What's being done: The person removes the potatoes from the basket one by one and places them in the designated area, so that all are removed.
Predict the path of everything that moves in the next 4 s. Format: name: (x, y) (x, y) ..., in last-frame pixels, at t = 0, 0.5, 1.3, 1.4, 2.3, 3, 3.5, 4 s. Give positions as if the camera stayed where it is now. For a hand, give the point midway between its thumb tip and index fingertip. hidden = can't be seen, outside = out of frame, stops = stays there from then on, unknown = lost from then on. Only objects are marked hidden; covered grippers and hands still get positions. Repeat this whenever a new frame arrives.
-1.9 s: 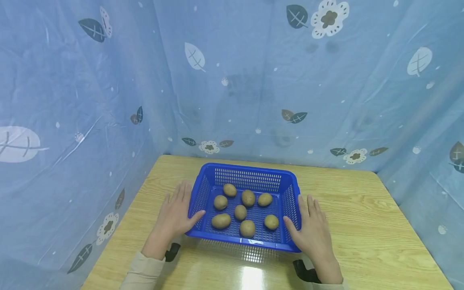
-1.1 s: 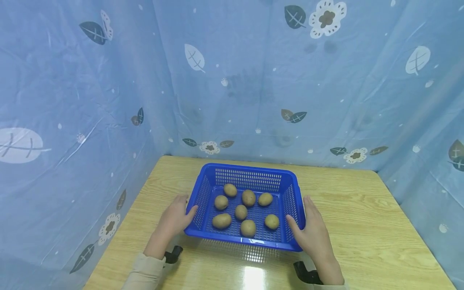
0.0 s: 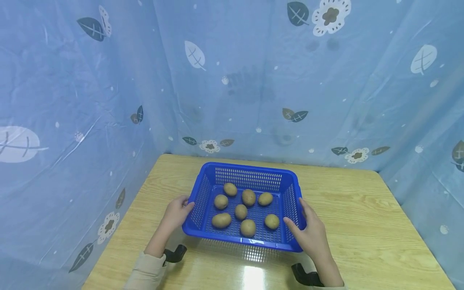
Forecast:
right hand: (294, 209) (292, 209) (292, 203) (291, 201) (283, 193) (275, 192) (272, 192) (271, 193)

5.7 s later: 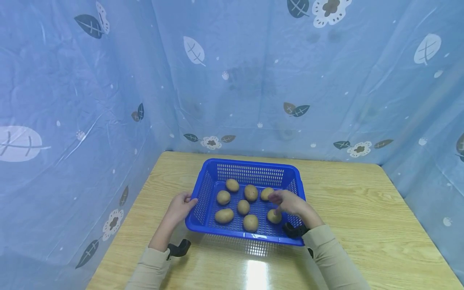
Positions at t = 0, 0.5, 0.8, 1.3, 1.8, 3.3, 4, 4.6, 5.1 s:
right hand: (274, 208) (275, 210) (276, 211) (275, 214) (274, 214) (273, 217) (273, 218) (272, 216) (270, 210)

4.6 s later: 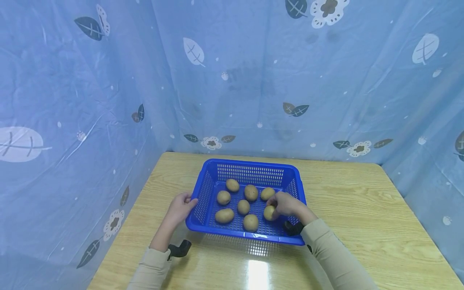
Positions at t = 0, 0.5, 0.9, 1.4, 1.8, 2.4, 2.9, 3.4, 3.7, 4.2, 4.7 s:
small round yellow potato: (270, 213) (270, 209) (269, 206) (268, 200) (267, 196) (269, 193) (271, 190) (278, 186) (284, 183) (294, 180) (301, 179)
right hand: (271, 215) (270, 210) (269, 206) (267, 201) (267, 197) (269, 193) (271, 190) (278, 185) (285, 183) (295, 178) (302, 176)

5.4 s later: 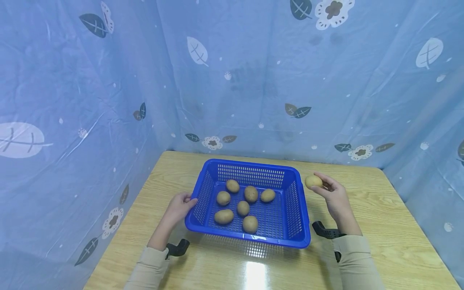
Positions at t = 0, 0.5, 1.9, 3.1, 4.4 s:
small round yellow potato: (313, 183) (318, 185) (319, 192) (317, 197) (317, 196)
right hand: (314, 180) (318, 182) (322, 189) (320, 194) (321, 194)

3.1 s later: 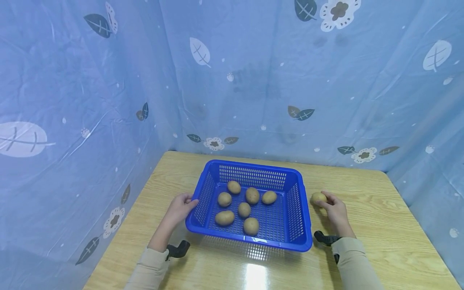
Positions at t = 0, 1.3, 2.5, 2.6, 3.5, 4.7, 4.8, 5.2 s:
right hand: (322, 197) (323, 197) (328, 195) (329, 195) (332, 191) (326, 178) (325, 177) (320, 175)

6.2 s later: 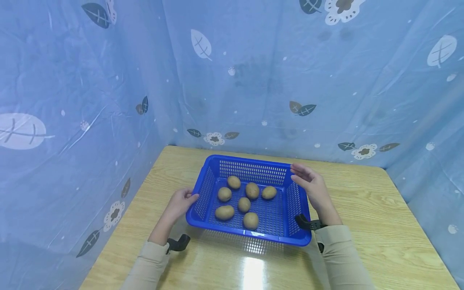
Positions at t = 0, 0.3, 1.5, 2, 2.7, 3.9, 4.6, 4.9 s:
right hand: (295, 170) (291, 170) (281, 169) (276, 168) (272, 172) (274, 184) (274, 186) (274, 188)

